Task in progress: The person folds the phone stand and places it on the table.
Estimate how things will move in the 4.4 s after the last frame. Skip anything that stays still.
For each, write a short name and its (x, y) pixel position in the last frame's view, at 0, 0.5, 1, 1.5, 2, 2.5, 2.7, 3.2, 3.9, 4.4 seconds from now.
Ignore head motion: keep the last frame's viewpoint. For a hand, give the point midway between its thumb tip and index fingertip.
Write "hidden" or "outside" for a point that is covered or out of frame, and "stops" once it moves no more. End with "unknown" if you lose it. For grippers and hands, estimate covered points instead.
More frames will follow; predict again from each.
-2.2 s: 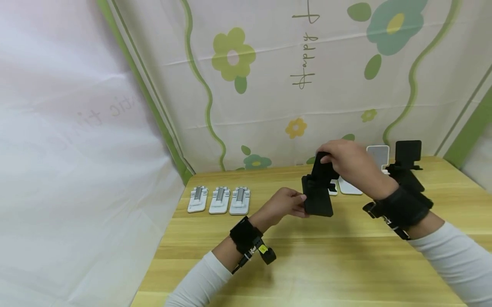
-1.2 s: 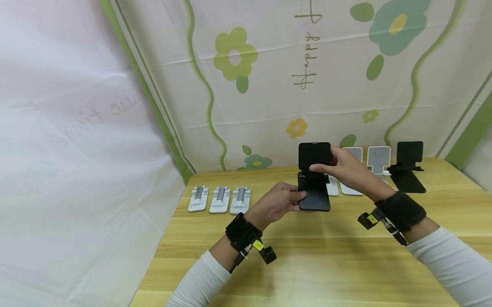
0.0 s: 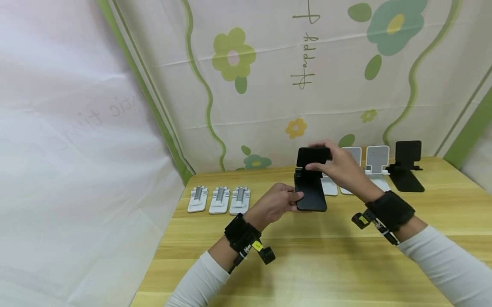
black phone stand: (311, 180) (306, 181) (298, 180) (290, 174) (294, 172) (296, 175) (296, 175) (298, 178) (295, 180) (274, 192)
left hand: (305, 198) (297, 197) (294, 183) (285, 176) (287, 175) (289, 176) (287, 172) (292, 177) (296, 193) (275, 201)
right hand: (311, 157) (310, 155) (302, 177) (294, 186) (304, 159) (304, 168) (305, 169) (305, 174) (302, 183) (322, 176)

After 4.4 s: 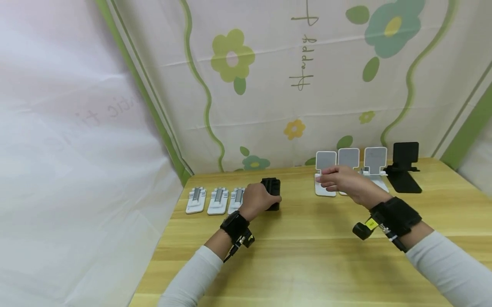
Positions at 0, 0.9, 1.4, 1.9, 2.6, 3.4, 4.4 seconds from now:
black phone stand: (272, 193) (267, 197) (265, 196) (262, 197) (258, 194) stops
white phone stand: (325, 173) (325, 173) (325, 173) (312, 169) (291, 161) (292, 169) (298, 172)
left hand: (274, 202) (268, 206) (268, 207) (267, 200) (288, 179) (296, 187) (299, 189)
right hand: (320, 177) (328, 169) (329, 153) (329, 154) (313, 148) (301, 148) (302, 166)

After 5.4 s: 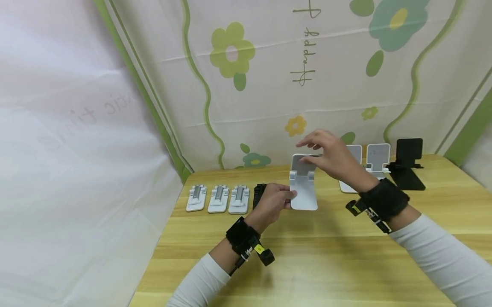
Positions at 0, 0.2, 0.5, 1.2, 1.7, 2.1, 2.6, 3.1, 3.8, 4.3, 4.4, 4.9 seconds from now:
white phone stand: (303, 182) (301, 181) (296, 180) (287, 172) (292, 173) (294, 174) (294, 176) (294, 179) (258, 196) (213, 222) (204, 226) (189, 233)
left hand: (299, 192) (297, 191) (292, 182) (284, 174) (286, 175) (285, 173) (288, 176) (297, 183) (259, 211) (214, 233) (207, 236) (189, 238)
right hand: (300, 156) (301, 158) (295, 168) (288, 186) (299, 166) (298, 170) (300, 174) (300, 181) (341, 155) (348, 150) stops

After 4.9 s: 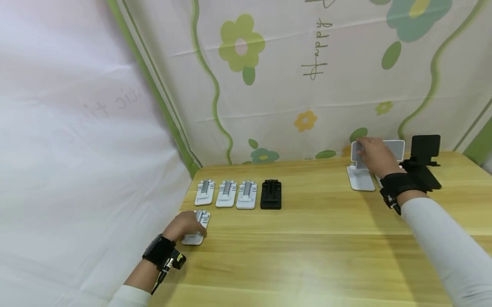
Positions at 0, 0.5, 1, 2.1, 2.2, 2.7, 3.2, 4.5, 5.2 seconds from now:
white phone stand: (359, 167) (359, 167) (358, 169) (305, 173) (304, 170) (305, 169) (312, 171) (296, 169) (305, 177)
left hand: (197, 232) (197, 231) (209, 201) (298, 185) (299, 184) (301, 182) (304, 185) (284, 171) (292, 179)
right hand: (360, 146) (361, 147) (362, 145) (301, 143) (301, 143) (302, 157) (304, 157) (290, 181) (303, 173)

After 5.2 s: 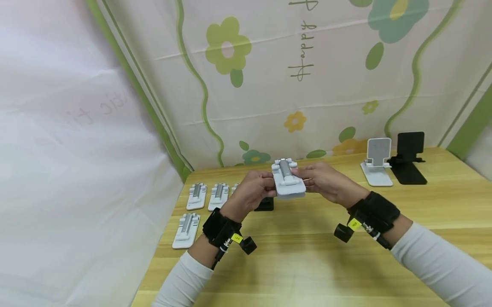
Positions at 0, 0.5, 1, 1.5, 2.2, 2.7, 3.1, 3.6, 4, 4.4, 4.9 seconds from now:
white phone stand: (288, 178) (290, 180) (291, 182) (288, 186) (266, 199) (224, 225) (212, 229) (210, 228) stops
white phone stand: (377, 162) (377, 162) (377, 162) (377, 162) (377, 162) (377, 162) (377, 162) (372, 164) (371, 164) (329, 161) (293, 187)
left hand: (281, 180) (280, 175) (283, 181) (287, 185) (266, 209) (225, 233) (215, 237) (213, 236) (212, 214) (246, 202) (285, 196)
right hand: (292, 173) (294, 177) (294, 180) (293, 185) (322, 168) (376, 144) (380, 143) (381, 143) (376, 142) (341, 142) (299, 162)

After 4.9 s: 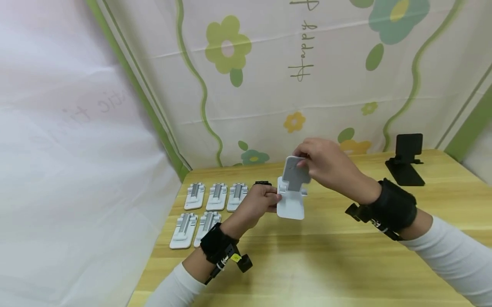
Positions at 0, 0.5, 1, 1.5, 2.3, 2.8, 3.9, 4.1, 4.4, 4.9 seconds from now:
white phone stand: (293, 188) (291, 183) (296, 180) (299, 181) (291, 188) (281, 175) (284, 176) stops
left hand: (284, 197) (287, 198) (288, 195) (290, 196) (283, 188) (274, 178) (274, 175) (275, 178) (275, 181) (282, 182)
right hand: (298, 162) (291, 165) (293, 168) (295, 161) (289, 174) (280, 186) (289, 177) (288, 179) (288, 182) (288, 184)

